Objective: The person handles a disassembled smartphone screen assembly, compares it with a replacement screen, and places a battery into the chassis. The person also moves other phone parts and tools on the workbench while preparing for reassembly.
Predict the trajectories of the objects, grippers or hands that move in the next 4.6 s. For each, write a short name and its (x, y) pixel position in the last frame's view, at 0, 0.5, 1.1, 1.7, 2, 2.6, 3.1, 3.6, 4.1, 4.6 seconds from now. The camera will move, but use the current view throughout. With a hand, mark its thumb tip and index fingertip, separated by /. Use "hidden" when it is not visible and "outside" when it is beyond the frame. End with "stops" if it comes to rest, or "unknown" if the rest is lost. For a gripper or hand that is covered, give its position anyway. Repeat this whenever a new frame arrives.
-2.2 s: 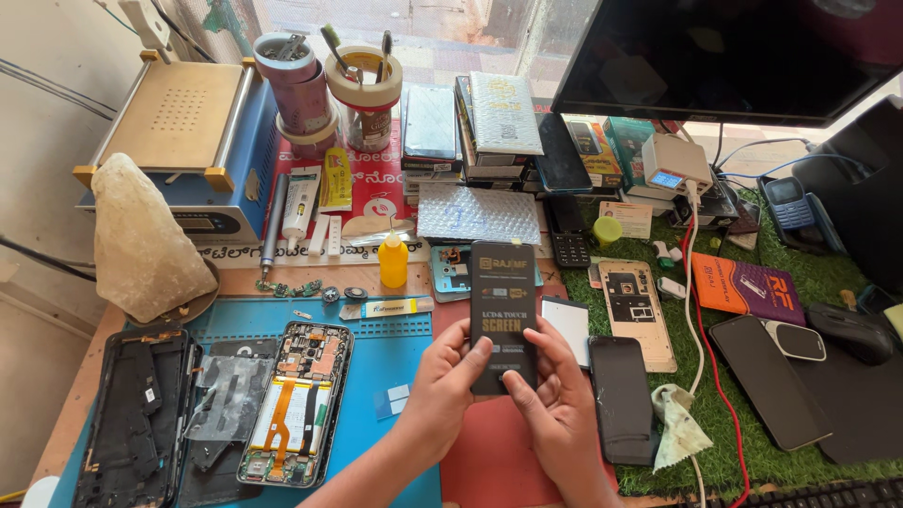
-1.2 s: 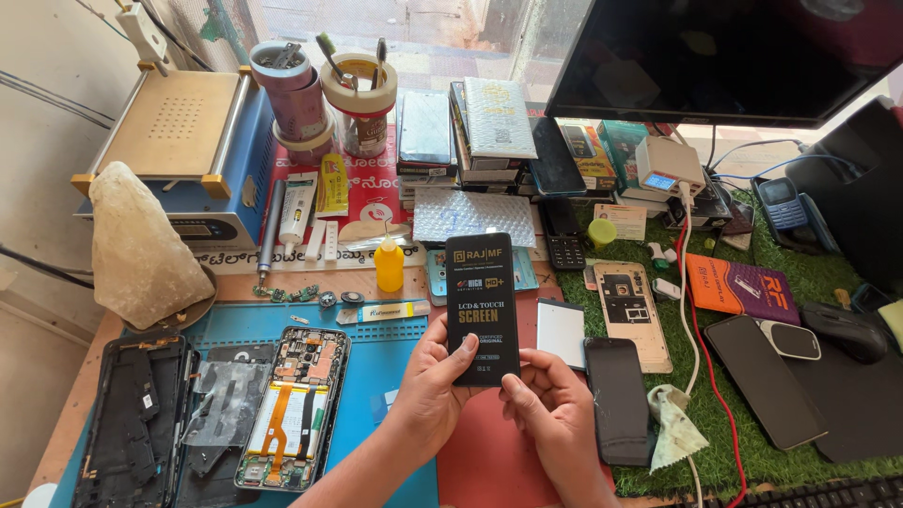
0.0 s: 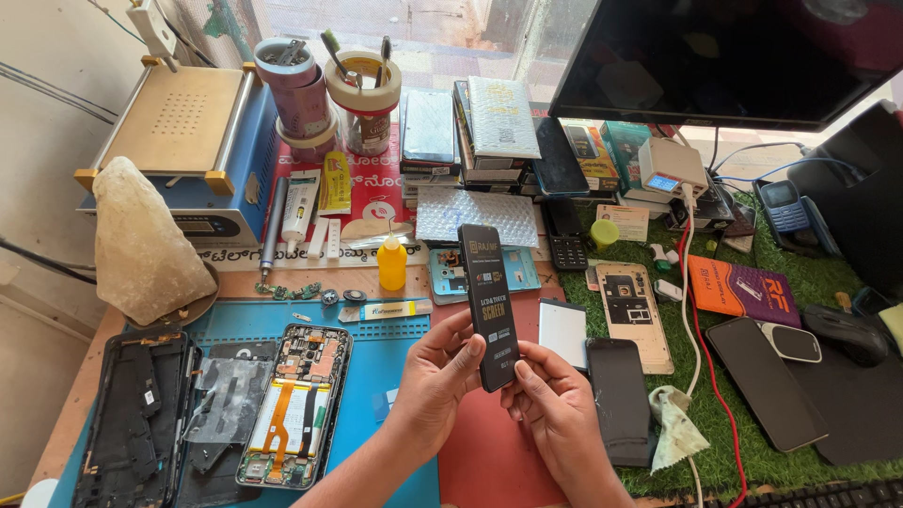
smartphone screen and chassis assembly: (490, 308) (496, 302) (484, 312) (450, 325) (458, 334) (470, 337) (464, 337) stops
left hand: (478, 340)/(487, 314) (502, 360)/(504, 319) (491, 353)/(468, 291) (396, 325)/(476, 303) (401, 315)/(491, 312) (421, 319)/(502, 321) (417, 317)/(493, 322) (421, 319)/(490, 322) stops
right hand: (525, 369)/(510, 346) (537, 362)/(532, 336) (518, 380)/(528, 351) (471, 411)/(469, 382) (490, 413)/(499, 390) (503, 394)/(520, 356) (495, 400)/(511, 344) (493, 399)/(506, 346) (488, 404)/(503, 355) (488, 404)/(500, 358)

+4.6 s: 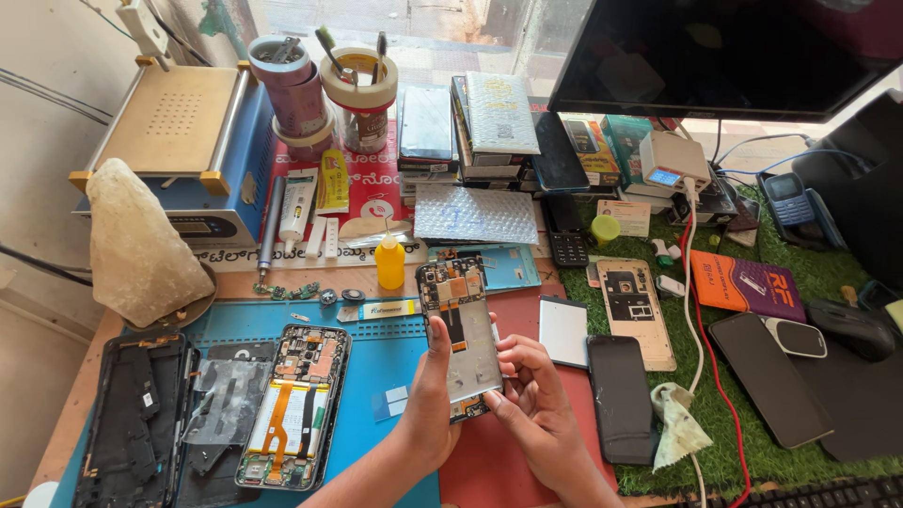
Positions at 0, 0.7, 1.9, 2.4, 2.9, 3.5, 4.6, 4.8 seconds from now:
left hand: (427, 320)/(491, 322) (427, 315)/(483, 323) (430, 312)/(485, 323) (435, 313)/(488, 324) (435, 312)/(486, 324) (434, 311)/(486, 329) (440, 316)/(488, 343) (439, 321)/(487, 345)
right hand: (490, 402)/(502, 356) (495, 398)/(490, 384) (496, 409)/(493, 385) (498, 412)/(493, 381) (494, 413)/(489, 386) (490, 415)/(490, 390) (498, 406)/(497, 383) (497, 415)/(499, 385)

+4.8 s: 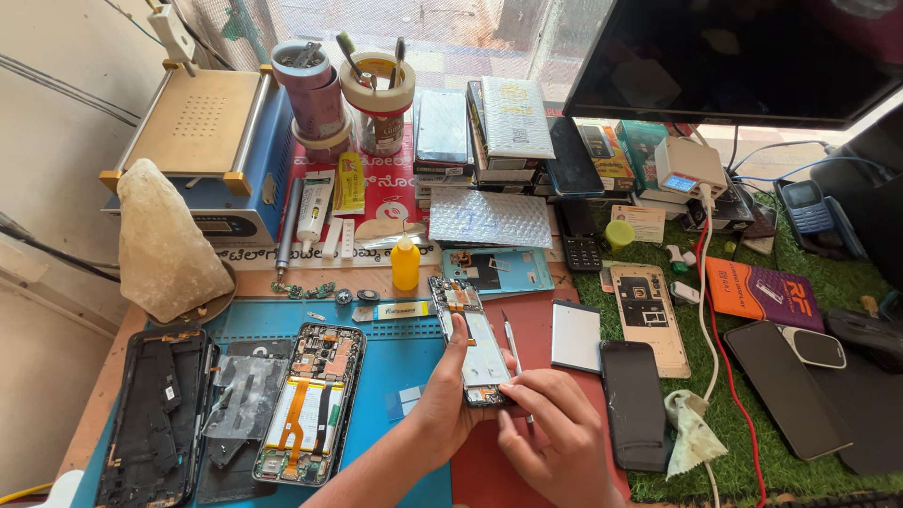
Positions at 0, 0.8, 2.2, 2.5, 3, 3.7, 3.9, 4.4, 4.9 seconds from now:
smartphone screen and chassis assembly: (471, 340) (467, 339) (465, 337) (465, 337) (469, 339) (470, 337) (476, 332) (539, 380) (540, 384)
left hand: (451, 321)/(498, 345) (448, 320)/(499, 352) (448, 320)/(497, 350) (446, 319)/(500, 348) (445, 318)/(506, 355) (448, 321)/(499, 344) (452, 323)/(500, 337) (544, 417)/(554, 411) (548, 428)/(556, 421)
right hand: (509, 415)/(511, 385) (505, 413)/(505, 384) (510, 411)/(504, 380) (509, 408)/(506, 380) (502, 407)/(512, 378) (504, 406)/(508, 384) (504, 416)/(512, 389) (562, 389)/(583, 349) (559, 386)/(557, 359)

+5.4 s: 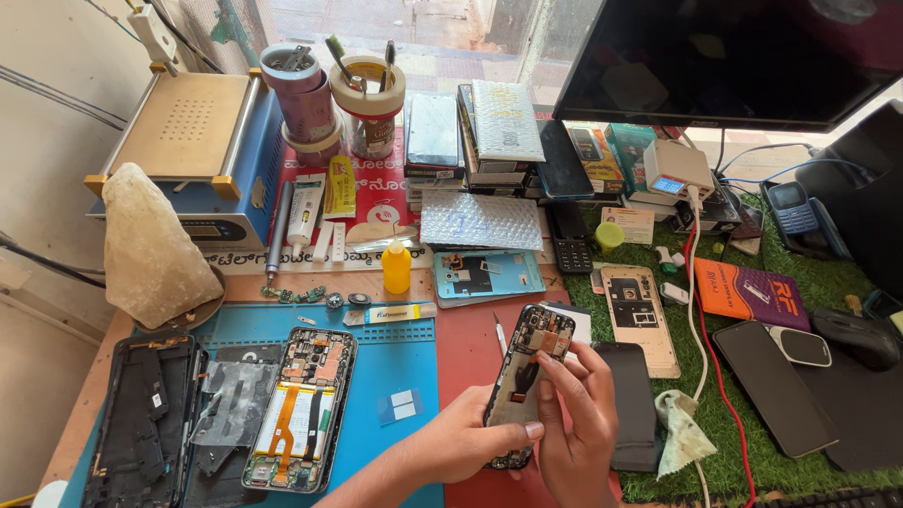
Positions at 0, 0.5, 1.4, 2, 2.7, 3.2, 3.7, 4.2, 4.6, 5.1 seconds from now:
smartphone screen and chassis assembly: (526, 385) (539, 391) (551, 401) (550, 397) (540, 333) (532, 340) (530, 343) stops
left hand: (536, 430)/(535, 428) (540, 439)/(549, 437) (547, 452)/(547, 453) (549, 447)/(545, 454) (519, 298)/(532, 291) (514, 319)/(531, 299) (514, 319)/(529, 306) (514, 317)/(529, 306) (510, 317)/(508, 286) (510, 322)/(501, 282)
right hand: (546, 385)/(540, 358) (563, 391)/(563, 367) (576, 385)/(585, 350) (572, 379)/(576, 353) (546, 305)/(559, 262) (539, 319)/(549, 270) (533, 324)/(546, 274) stops

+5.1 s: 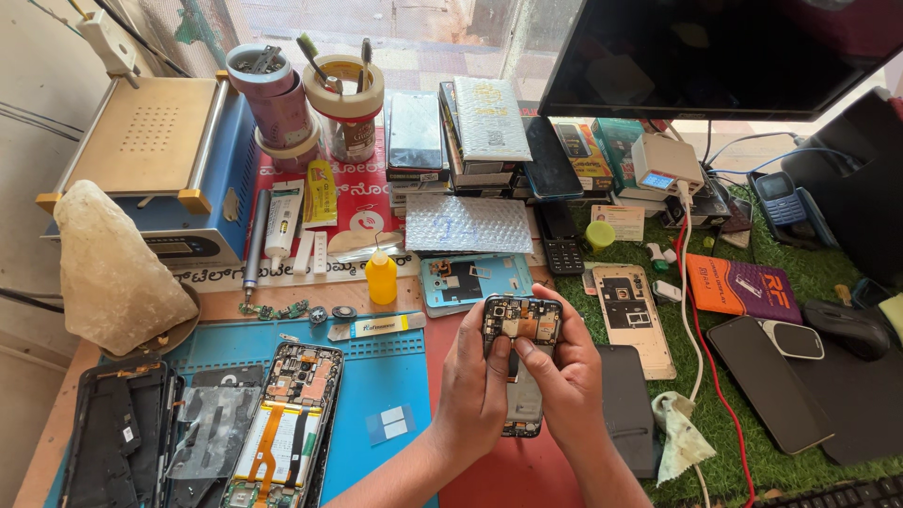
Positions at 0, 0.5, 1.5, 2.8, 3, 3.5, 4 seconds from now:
left hand: (501, 342)/(491, 299) (500, 341)/(497, 305) (498, 352)/(504, 306) (494, 343)/(503, 318) stops

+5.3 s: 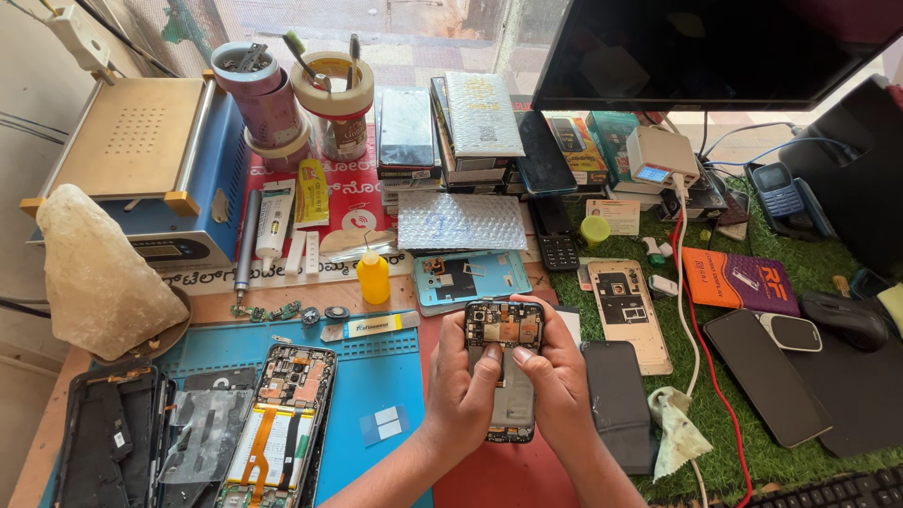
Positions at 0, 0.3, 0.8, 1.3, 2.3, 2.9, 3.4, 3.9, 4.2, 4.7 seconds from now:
smartphone screen and chassis assembly: (504, 371) (504, 371) (508, 375) (509, 363) (444, 324) (484, 351) (492, 366) stops
thin silver craft knife: hidden hidden hidden hidden (529, 363) (657, 306) (676, 341) (677, 353) (677, 361) (677, 361)
gold phone back housing: (628, 316) (628, 316) (628, 316) (628, 316) (628, 316) (628, 316) (628, 316) (632, 322) (635, 333) (635, 333)
left hand: (492, 348)/(490, 328) (493, 347)/(488, 329) (494, 356)/(495, 329) (499, 337)/(501, 324) (422, 300)/(423, 292) (467, 318)/(474, 312) (479, 325)/(485, 314) (482, 326)/(489, 317) stops
right hand: (523, 354)/(515, 302) (515, 352)/(514, 304) (520, 353)/(524, 308) (530, 338)/(535, 289) (524, 340)/(527, 334) (658, 332)/(673, 312) (681, 351)/(682, 341) (607, 270)/(624, 262) (615, 269)/(623, 257) (583, 295)/(610, 277)

